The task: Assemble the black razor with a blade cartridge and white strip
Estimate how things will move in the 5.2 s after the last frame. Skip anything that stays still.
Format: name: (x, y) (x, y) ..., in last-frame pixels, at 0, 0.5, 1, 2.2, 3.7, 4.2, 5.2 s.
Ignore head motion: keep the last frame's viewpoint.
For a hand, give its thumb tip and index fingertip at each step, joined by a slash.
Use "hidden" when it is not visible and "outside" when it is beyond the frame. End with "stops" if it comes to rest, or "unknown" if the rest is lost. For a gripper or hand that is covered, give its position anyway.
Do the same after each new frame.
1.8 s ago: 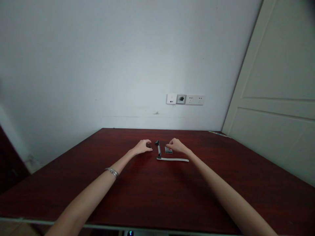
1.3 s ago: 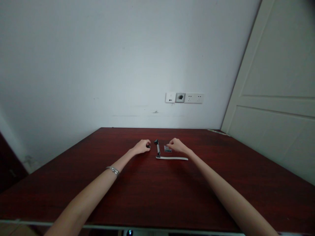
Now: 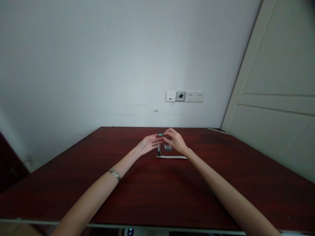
black and silver razor: (159, 149) (159, 149) (159, 149) (159, 149) (159, 149) (159, 149) (158, 140)
white toothbrush-like strip: (172, 157) (172, 157) (172, 157) (172, 157) (210, 146) (216, 151) (217, 151)
teal razor blade cartridge: (160, 135) (169, 144) (168, 146) (168, 147) (168, 147) (168, 147) hidden
left hand: (156, 137)/(160, 135) (155, 141)/(156, 137) (155, 139)/(157, 139) (151, 139)/(152, 139) (156, 146)/(154, 150) (154, 144)/(153, 147) (136, 130)/(138, 132)
right hand: (164, 137)/(163, 135) (173, 146)/(172, 145) (173, 148)/(171, 148) (175, 154)/(175, 154) (211, 147)/(211, 149) (216, 151)/(219, 152) unknown

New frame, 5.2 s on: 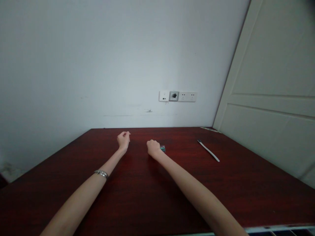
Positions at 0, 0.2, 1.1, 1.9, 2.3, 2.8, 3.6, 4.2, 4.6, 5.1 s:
black and silver razor: (151, 141) (151, 140) (210, 143) (207, 143) (208, 143) (208, 143) (209, 146) stops
clear plastic cartridge case: (163, 148) (163, 148) (161, 148) (191, 147) (199, 147) stops
left hand: (128, 132)/(130, 134) (132, 132)/(133, 134) (161, 153)/(164, 142) (193, 151)/(192, 141) (200, 151)/(198, 143) (201, 152)/(199, 138) (152, 143)/(150, 135) (142, 147)/(141, 141) stops

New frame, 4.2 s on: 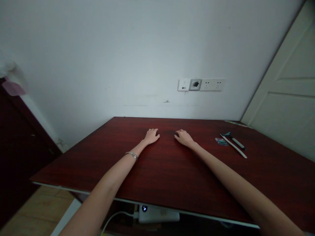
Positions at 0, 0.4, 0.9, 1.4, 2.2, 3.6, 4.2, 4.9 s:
black and silver razor: (235, 140) (235, 140) (235, 140) (235, 140) (235, 138) (235, 138) (209, 130) (178, 138)
clear plastic cartridge case: (221, 141) (221, 141) (221, 141) (221, 141) (221, 141) (215, 137) (176, 132) (166, 136)
left hand: (159, 135)/(158, 130) (159, 134)/(158, 130) (159, 134)/(158, 131) (160, 133)/(158, 127) (202, 137)/(200, 130) (217, 141)/(212, 132) (175, 135)/(175, 126) (165, 139)/(166, 131)
right hand: (175, 135)/(176, 133) (177, 136)/(176, 135) (177, 136)/(176, 135) (194, 128)/(192, 126) (237, 140)/(238, 142) (238, 143)/(238, 144) (210, 135)/(210, 137) (178, 142)/(181, 143)

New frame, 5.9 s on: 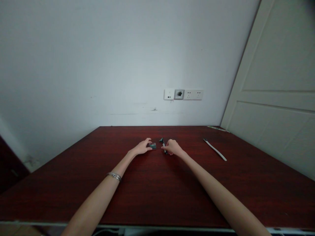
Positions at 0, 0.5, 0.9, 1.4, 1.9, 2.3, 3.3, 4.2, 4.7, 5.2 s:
black and silver razor: (164, 146) (164, 146) (164, 146) (164, 146) (164, 146) (164, 146) (164, 146) (163, 145) (170, 138) (171, 141)
white toothbrush-like strip: (216, 149) (216, 149) (216, 149) (215, 150) (212, 148) (187, 144) (173, 147) stops
clear plastic cartridge case: (153, 146) (153, 146) (153, 145) (153, 146) (153, 146) (153, 145) (153, 146) (153, 146) (156, 146) (164, 144)
left hand: (152, 149)/(152, 140) (152, 149)/(152, 139) (152, 150)/(152, 137) (151, 148)/(150, 137) (151, 148)/(150, 138) (151, 148)/(151, 139) (151, 150)/(151, 139) (152, 149)/(152, 144) (156, 150)/(154, 145) (163, 149)/(161, 141)
right hand: (162, 148)/(167, 150) (170, 141)/(174, 146) (202, 138)/(202, 138) (214, 150)/(215, 149) (210, 147)/(213, 147) (185, 145)/(187, 145) (173, 148)/(173, 147) (163, 148)/(165, 145) (170, 142)/(171, 143) (171, 143)/(173, 144)

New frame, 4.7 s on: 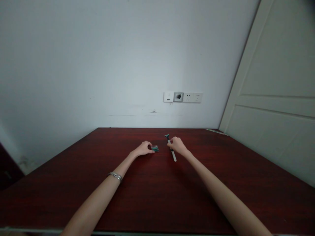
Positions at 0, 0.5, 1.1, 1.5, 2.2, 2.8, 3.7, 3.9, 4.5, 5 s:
black and silver razor: (169, 141) (170, 143) (154, 148) (154, 151) (154, 150) (154, 145) (163, 140) (165, 138) (161, 147) (159, 148)
clear plastic cartridge case: (155, 148) (163, 146) hidden hidden (163, 148) (163, 148) (163, 148) (163, 148) hidden hidden
left hand: (155, 152)/(153, 147) (162, 152)/(160, 143) (144, 141)/(145, 141) (144, 142)/(146, 142) (158, 153)/(153, 152) (156, 150)/(154, 151) (164, 145)/(161, 147) (158, 136)/(157, 143) (151, 130)/(155, 132) (151, 133)/(160, 135)
right hand: (169, 144)/(170, 146) (170, 146)/(172, 147) (154, 152)/(154, 150) (153, 148)/(157, 150) (171, 143)/(170, 146) (170, 143)/(168, 146) (163, 138)/(162, 139) (164, 136)/(165, 138) (158, 141)/(159, 143) (157, 140)/(157, 149)

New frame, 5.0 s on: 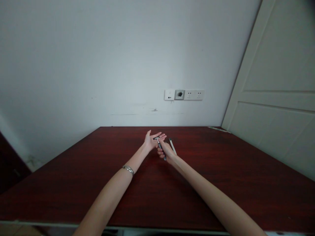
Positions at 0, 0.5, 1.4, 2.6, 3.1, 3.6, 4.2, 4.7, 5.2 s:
left hand: (152, 131)/(161, 133) (151, 131)/(161, 132) (150, 131)/(160, 132) (153, 135)/(158, 131) (153, 135)/(157, 130) (156, 133)/(158, 129) (161, 131)/(159, 128) (161, 134)/(161, 130) (159, 134)/(160, 133)
right hand: (158, 138)/(158, 147) (156, 138)/(157, 147) (155, 138)/(156, 147) (158, 134)/(158, 144) (158, 135)/(157, 144) (160, 134)/(158, 142) (161, 135)/(161, 138) stops

